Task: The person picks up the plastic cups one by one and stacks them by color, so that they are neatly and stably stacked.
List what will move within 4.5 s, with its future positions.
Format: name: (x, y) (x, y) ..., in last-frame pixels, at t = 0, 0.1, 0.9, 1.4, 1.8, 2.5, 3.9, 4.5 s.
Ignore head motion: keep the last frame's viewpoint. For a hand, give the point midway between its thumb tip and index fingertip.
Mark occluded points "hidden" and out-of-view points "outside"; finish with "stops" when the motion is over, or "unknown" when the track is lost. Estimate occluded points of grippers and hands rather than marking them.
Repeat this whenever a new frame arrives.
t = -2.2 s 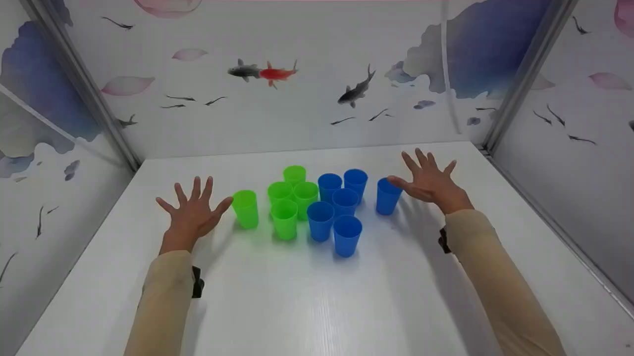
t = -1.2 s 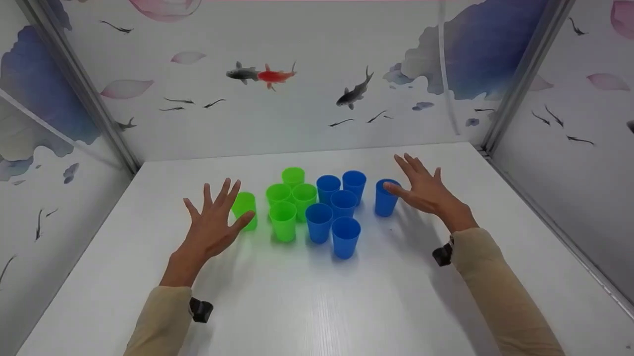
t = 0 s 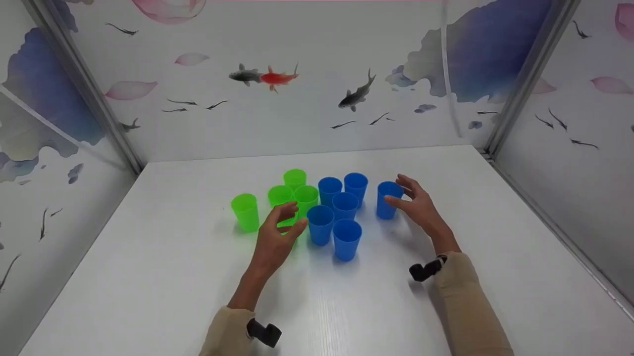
blue plastic cup: (347, 240) (347, 240) (347, 240) (347, 239) (349, 238) (363, 211) (384, 176) (389, 197)
left hand: (307, 211) (312, 214) (342, 236) (348, 232) (351, 229) (363, 196) (385, 164) (391, 169)

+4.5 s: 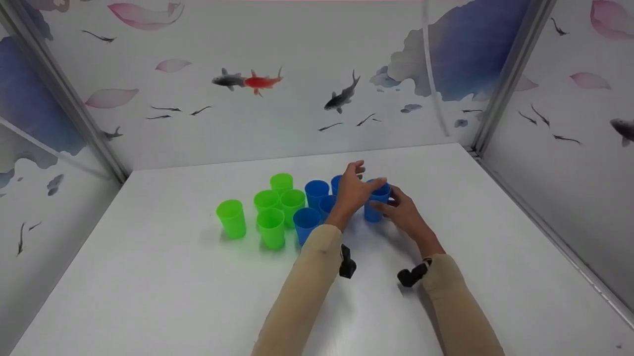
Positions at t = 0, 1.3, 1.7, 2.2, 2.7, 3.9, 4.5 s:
blue plastic cup: (307, 224) (307, 224) (307, 224) (307, 224) (305, 227) (309, 210) (325, 185)
left hand: (376, 170) (305, 192) (306, 217) (305, 227) (308, 222) (316, 202) (331, 176)

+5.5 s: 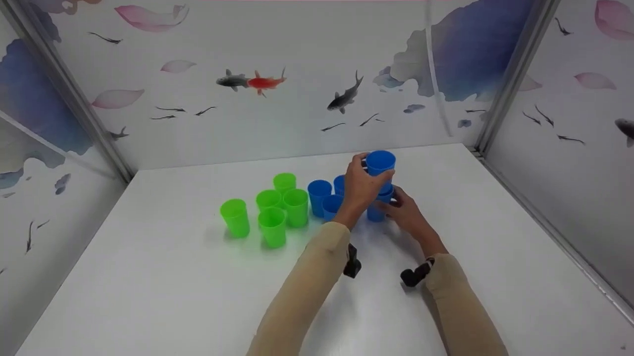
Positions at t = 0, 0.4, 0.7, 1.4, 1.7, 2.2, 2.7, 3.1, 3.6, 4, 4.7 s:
blue plastic cup: (380, 171) (380, 190) (380, 190) (380, 190) (380, 190) (380, 190) (380, 190) (380, 190) (380, 190) (380, 190) hidden
blue plastic cup: (332, 210) (332, 210) (332, 210) (332, 210) (332, 210) (332, 210) (334, 213) (333, 209) (348, 188) (369, 164) (381, 184)
left hand: (383, 162) (379, 163) (366, 166) (335, 180) (331, 195) (333, 207) (335, 207) (336, 203) (350, 180) (370, 158) (371, 164)

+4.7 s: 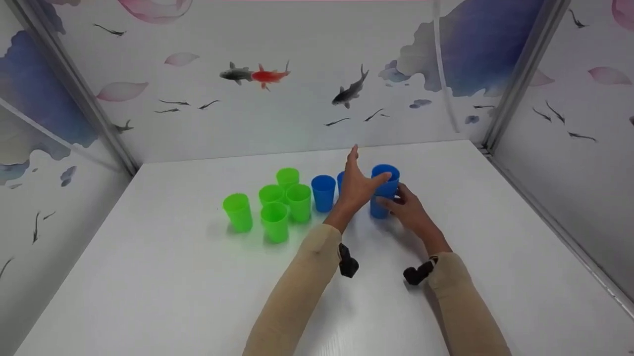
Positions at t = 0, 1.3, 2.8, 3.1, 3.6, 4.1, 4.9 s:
blue plastic cup: (323, 194) (323, 194) (325, 192) (326, 191) (326, 180) (344, 159) (385, 158)
left hand: (375, 159) (332, 198) (328, 184) (329, 183) (329, 171) (348, 150) (385, 146)

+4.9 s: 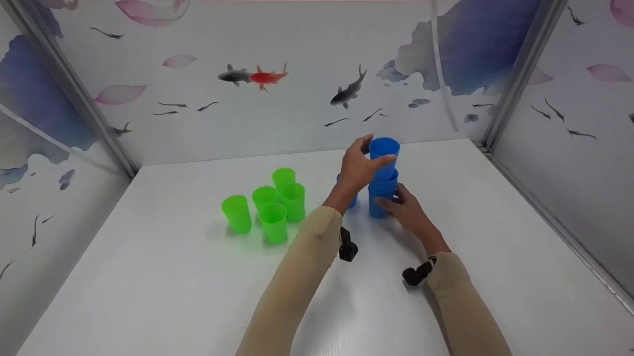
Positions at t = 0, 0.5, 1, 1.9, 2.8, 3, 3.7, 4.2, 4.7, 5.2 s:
blue plastic cup: (383, 158) (385, 175) (385, 175) (385, 175) (385, 175) (385, 175) (385, 175) hidden hidden hidden
blue plastic cup: (350, 198) (350, 198) (350, 198) (349, 188) (353, 172) (356, 160) (387, 147) (386, 168) stops
left hand: (384, 146) (360, 157) (350, 170) (350, 182) (357, 163) (361, 152) (390, 140) (389, 149) (368, 143) (312, 149)

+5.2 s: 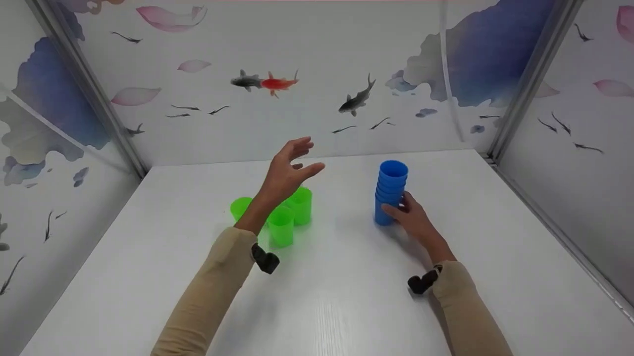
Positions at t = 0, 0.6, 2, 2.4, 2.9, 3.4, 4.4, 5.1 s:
left hand: (322, 154) (261, 178) (250, 203) stops
right hand: (393, 197) (394, 196) (394, 196) (394, 196) (393, 196) (394, 197) (351, 197) (301, 204)

